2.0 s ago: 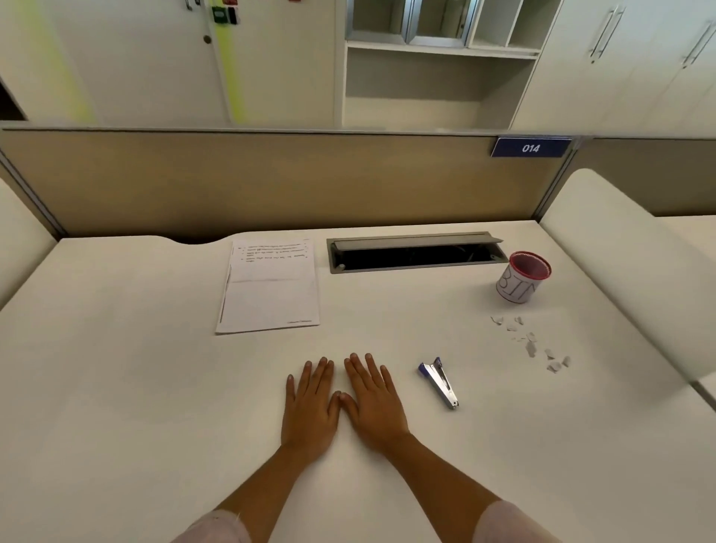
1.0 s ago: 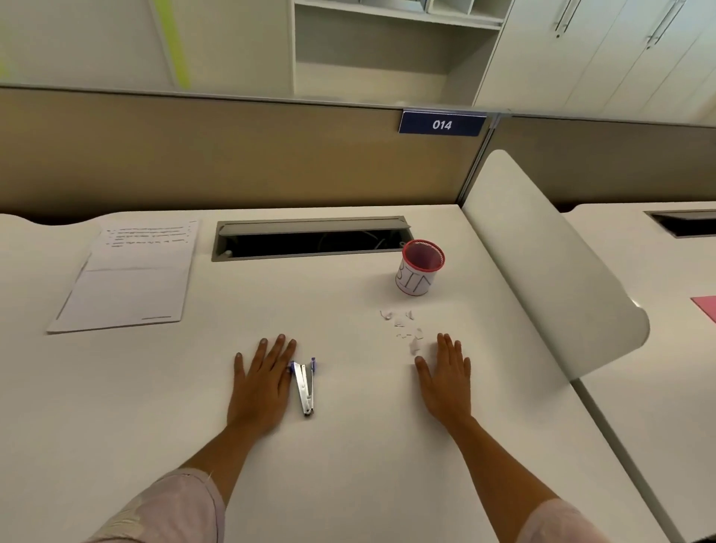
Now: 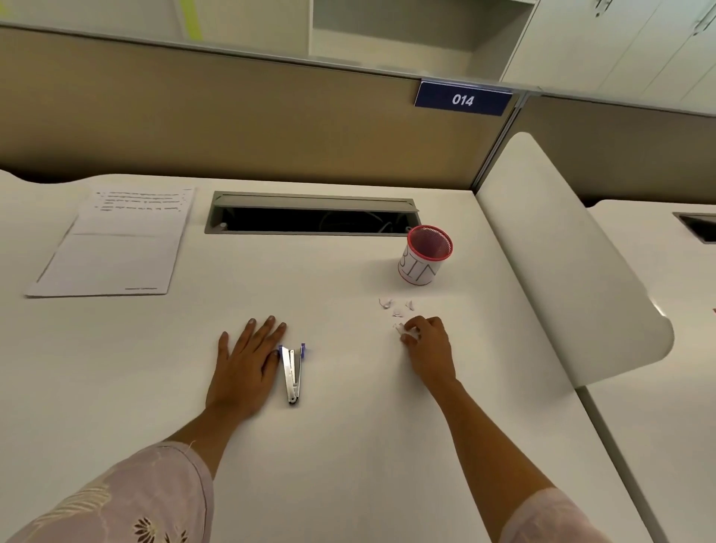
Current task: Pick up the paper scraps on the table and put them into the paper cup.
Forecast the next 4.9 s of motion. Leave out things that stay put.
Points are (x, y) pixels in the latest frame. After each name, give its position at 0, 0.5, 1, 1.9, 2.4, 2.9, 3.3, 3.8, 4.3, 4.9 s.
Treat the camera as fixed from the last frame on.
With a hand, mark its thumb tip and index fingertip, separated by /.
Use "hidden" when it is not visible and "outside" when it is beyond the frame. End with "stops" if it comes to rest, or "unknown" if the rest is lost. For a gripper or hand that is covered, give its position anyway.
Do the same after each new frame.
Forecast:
bunch of white paper scraps: (408, 331) (414, 316) (436, 236) hidden hidden hidden hidden hidden hidden hidden
bunch of white paper scraps: (397, 307) (397, 307) (397, 307) (403, 311) (406, 313) (400, 312) (417, 297) (436, 233) hidden hidden
single white paper scrap: (414, 350) (414, 350) (414, 350) (414, 350) (414, 350) (414, 350) (414, 350) (414, 350) (414, 350) (409, 337)
right hand: (407, 335)/(405, 328) (413, 320)/(414, 321) (437, 238)/(439, 239) (391, 298)/(373, 293) (400, 323)/(397, 314) (398, 316)/(393, 317) (401, 298)/(399, 299) (437, 230)/(440, 230) (432, 249)/(435, 235) (414, 365)/(411, 346)

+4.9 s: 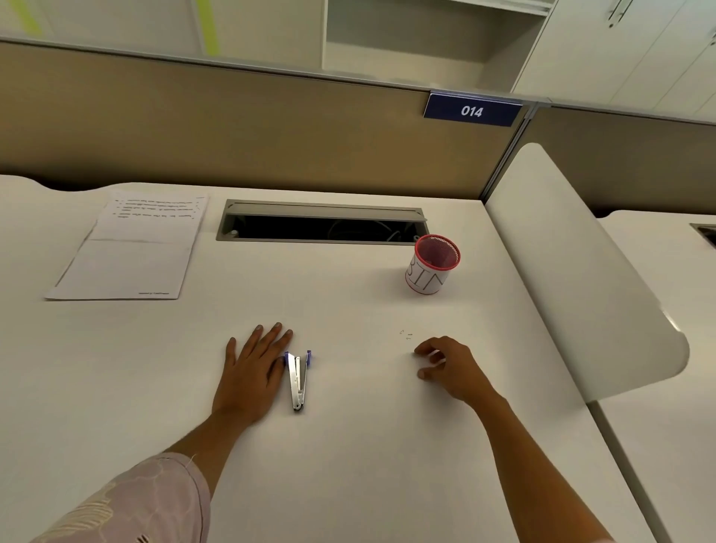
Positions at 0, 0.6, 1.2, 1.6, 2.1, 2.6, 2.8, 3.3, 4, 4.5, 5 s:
single white paper scrap: (417, 349) (411, 333) (415, 328) (418, 324) (451, 252) hidden hidden hidden hidden hidden hidden
right hand: (420, 375)/(417, 356) (415, 342)/(408, 325) (419, 344)/(406, 339) (420, 325)/(409, 326) (452, 251)/(448, 249) (421, 277)/(417, 268) (403, 324)/(400, 315) (406, 339)/(398, 338) (422, 351)/(414, 343) (408, 338)/(407, 339) (410, 344)/(412, 349)

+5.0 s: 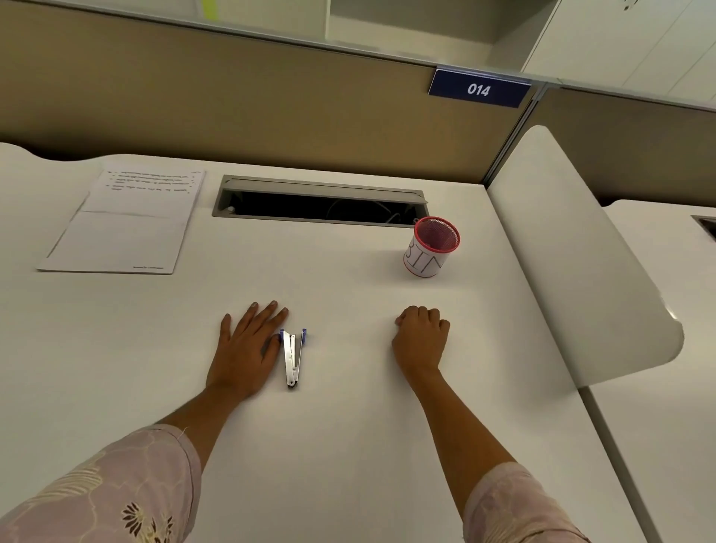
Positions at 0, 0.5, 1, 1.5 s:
right hand: (406, 326)/(408, 331) (458, 268)/(450, 256) (453, 219)/(450, 219) (446, 226)/(445, 225)

